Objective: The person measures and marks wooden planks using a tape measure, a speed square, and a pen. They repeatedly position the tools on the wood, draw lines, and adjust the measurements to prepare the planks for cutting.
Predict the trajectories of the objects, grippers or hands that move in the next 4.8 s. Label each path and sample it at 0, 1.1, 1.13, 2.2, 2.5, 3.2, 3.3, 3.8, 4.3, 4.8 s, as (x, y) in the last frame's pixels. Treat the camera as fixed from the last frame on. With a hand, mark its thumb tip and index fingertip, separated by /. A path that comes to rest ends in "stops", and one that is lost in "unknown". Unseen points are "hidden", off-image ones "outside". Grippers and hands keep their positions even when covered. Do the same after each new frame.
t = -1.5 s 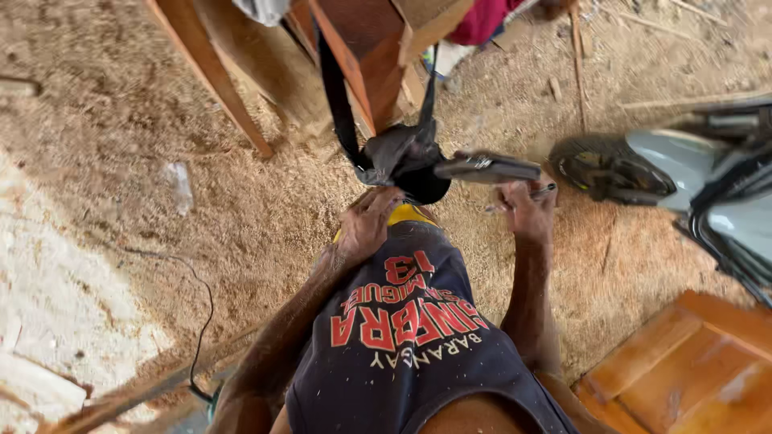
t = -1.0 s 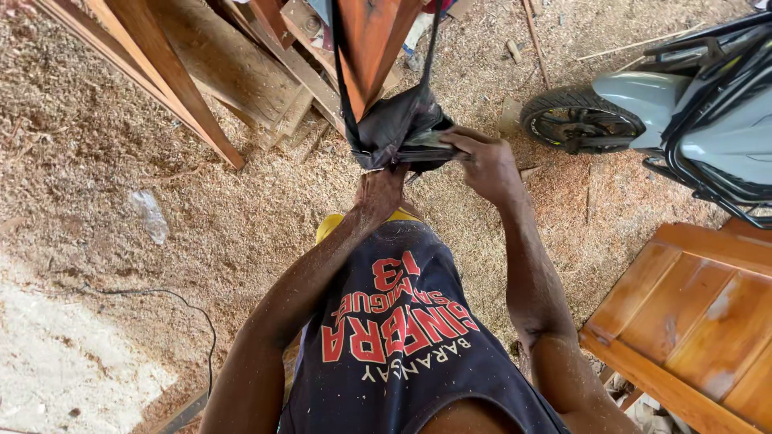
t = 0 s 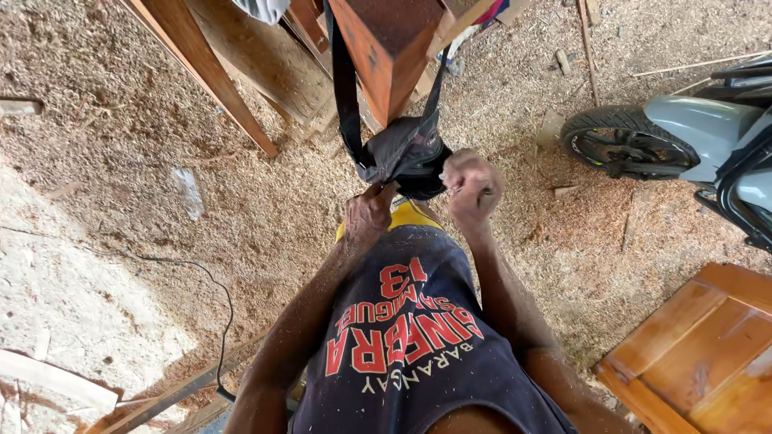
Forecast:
black sling bag: (407, 154) (371, 151) (371, 151) (362, 138) (348, 127) (309, 128) (313, 119) (336, 112) (324, 110) hidden
blue ballpoint pen: (481, 195) hidden hidden hidden hidden hidden hidden hidden (283, 181) (167, 218)
left hand: (387, 186)/(392, 180) (404, 201)/(413, 177) (403, 200)/(413, 177) (391, 152)/(394, 142) (387, 130)/(390, 123) (347, 170)/(353, 155) (351, 155)/(353, 139) (324, 85)/(327, 78) (278, 123)/(291, 125) (128, 189)/(138, 183)
right hand: (479, 170)/(449, 174) (413, 168)/(415, 172) (413, 166)/(416, 170) (395, 153)/(409, 153) (359, 157)/(378, 165) (331, 138)/(350, 147) (333, 129)/(350, 138) (297, 95)/(310, 101) (285, 79)/(297, 80) (133, 201)/(147, 204)

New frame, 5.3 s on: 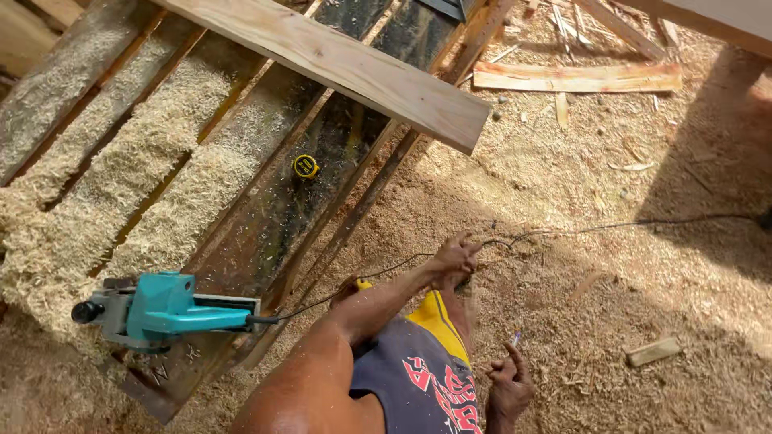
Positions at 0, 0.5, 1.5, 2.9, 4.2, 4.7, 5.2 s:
blue ballpoint pen: (514, 345) (673, 201) (490, 107) outside outside outside outside
pale planed wooden plank: (302, 46) (323, 34) (363, 71) (283, 91) (263, 63) stops
triangular metal speed square: (444, 6) (444, 6) (444, 6) (444, 6) (388, 0) (400, 4) (402, 34)
left hand: (484, 244)/(476, 234) (458, 131)/(439, 141) (411, 130)/(405, 140) (310, 86)/(315, 66) outside outside outside
right hand: (505, 358)/(509, 341) (644, 185)/(635, 188) (477, 124)/(496, 113) (457, 31)/(454, 3) outside outside outside

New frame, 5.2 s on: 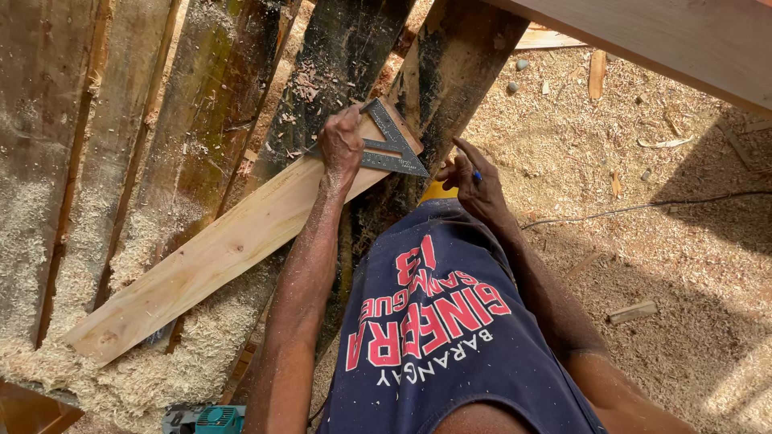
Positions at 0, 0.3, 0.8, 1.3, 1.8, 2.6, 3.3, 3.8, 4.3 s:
blue ballpoint pen: (474, 175) (417, 123) (428, 132) (416, 112) (395, 110) (402, 129) (381, 78) (374, 81) (410, 123)
pale planed wooden plank: (241, 236) (241, 236) (241, 236) (241, 236) (241, 236) (241, 236) (224, 242) (214, 250) (234, 267)
triangular metal speed square: (386, 143) (385, 143) (385, 145) (385, 146) (385, 146) (380, 144) (356, 154) (289, 194) (352, 190)
left hand: (352, 112)/(357, 119) (350, 108)/(356, 123) (347, 111)/(357, 126) (345, 114)/(359, 118) (348, 117)/(358, 120) (345, 115)/(358, 124) (321, 138)/(329, 127) (245, 200)/(242, 188) (310, 178)/(312, 167)
right hand: (458, 160)/(454, 143) (410, 121)/(401, 107) (416, 131)/(414, 132) (423, 122)/(416, 112) (388, 106)/(380, 97) (396, 129)/(390, 116) (376, 112)/(373, 98) (374, 135)/(357, 104) (396, 165)/(381, 138)

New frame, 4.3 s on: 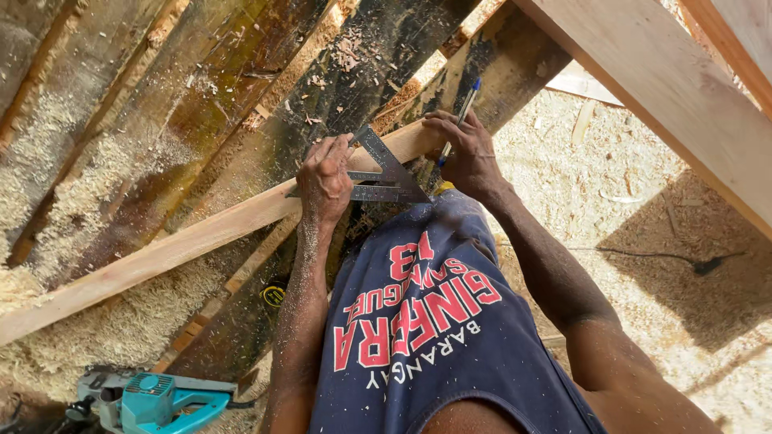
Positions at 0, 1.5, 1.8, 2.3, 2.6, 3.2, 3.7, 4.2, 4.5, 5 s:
blue ballpoint pen: (460, 121) (479, 158) (475, 185) (476, 184) (413, 219) (474, 205) (498, 176) (460, 162) (452, 155) (455, 152)
pale planed wooden plank: (229, 224) (258, 227) (247, 231) (261, 244) (261, 244) (261, 244) (278, 211) (270, 205) (257, 211) (258, 213)
triangular metal speed square: (380, 172) (431, 169) (426, 167) (412, 188) (422, 173) (388, 179) (398, 179) stops
left hand: (341, 150)/(344, 138) (413, 127)/(411, 129) (405, 125)/(406, 132) (398, 145)/(405, 129) (398, 166)/(401, 150) (371, 147)/(373, 139) stops
right hand: (431, 159)/(429, 128) (476, 156)/(473, 137) (477, 186)/(466, 171) (464, 178)/(456, 181) (410, 208)/(402, 229) (471, 191)/(453, 188) (491, 163)/(485, 151) (452, 158)/(458, 135) (444, 152)/(450, 128) (448, 149)/(447, 129)

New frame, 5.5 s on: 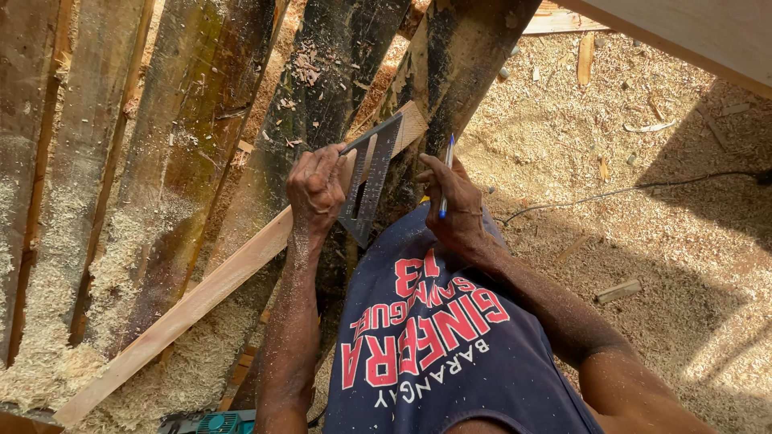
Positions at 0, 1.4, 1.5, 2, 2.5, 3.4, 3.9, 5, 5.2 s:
blue ballpoint pen: (446, 176) (471, 214) (486, 206) (453, 157) (416, 157) (482, 149) (458, 169) (412, 212) (416, 197)
pale planed wooden plank: (251, 256) (266, 247) (268, 245) (267, 245) (258, 251) (247, 253) (239, 269) (251, 251) (251, 251)
triangular metal speed square: (368, 178) (389, 180) (389, 180) (391, 181) (390, 177) (303, 115) (281, 114) stops
yellow and black tape measure: hidden hidden hidden hidden hidden hidden hidden (383, 268) (362, 241)
left hand: (339, 155)/(341, 146) (353, 154)/(349, 153) (353, 154)/(349, 155) (353, 155)/(349, 151) (354, 155)/(350, 157) (263, 125)/(272, 131) (242, 292)/(239, 283) (398, 246)/(374, 222) (339, 228)/(341, 196)
right hand: (429, 188)/(420, 155) (456, 207)/(452, 203) (471, 190)/(465, 183) (446, 155)/(441, 135) (412, 161)/(403, 144) (471, 142)/(465, 133) (434, 165)/(428, 162) (390, 230)/(389, 226) (396, 215)/(389, 203)

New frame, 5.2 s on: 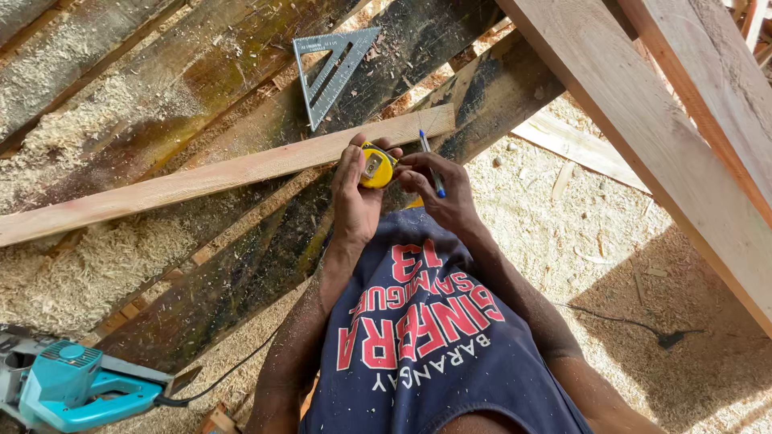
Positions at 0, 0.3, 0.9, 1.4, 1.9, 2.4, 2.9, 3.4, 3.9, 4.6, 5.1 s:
blue ballpoint pen: (431, 163) (436, 146) (493, 106) (494, 110) (509, 111) (527, 111) (484, 126) (474, 127) (465, 125) stops
pale planed wooden plank: (229, 172) (229, 172) (229, 172) (229, 172) (229, 172) (229, 172) (244, 175) stops
yellow and black tape measure: (375, 168) (386, 165) (351, 133) (359, 135) (376, 131) (357, 133) stops
left hand: (354, 155)/(365, 134) (384, 155)/(383, 133) (382, 133)/(367, 132) (374, 135)/(374, 133) (385, 132)/(380, 135) (374, 133)/(371, 132) (380, 130)/(371, 132) stops
right hand: (407, 171)/(404, 159) (407, 162)/(408, 156) (470, 97)/(472, 102) (466, 100)/(468, 105) unknown

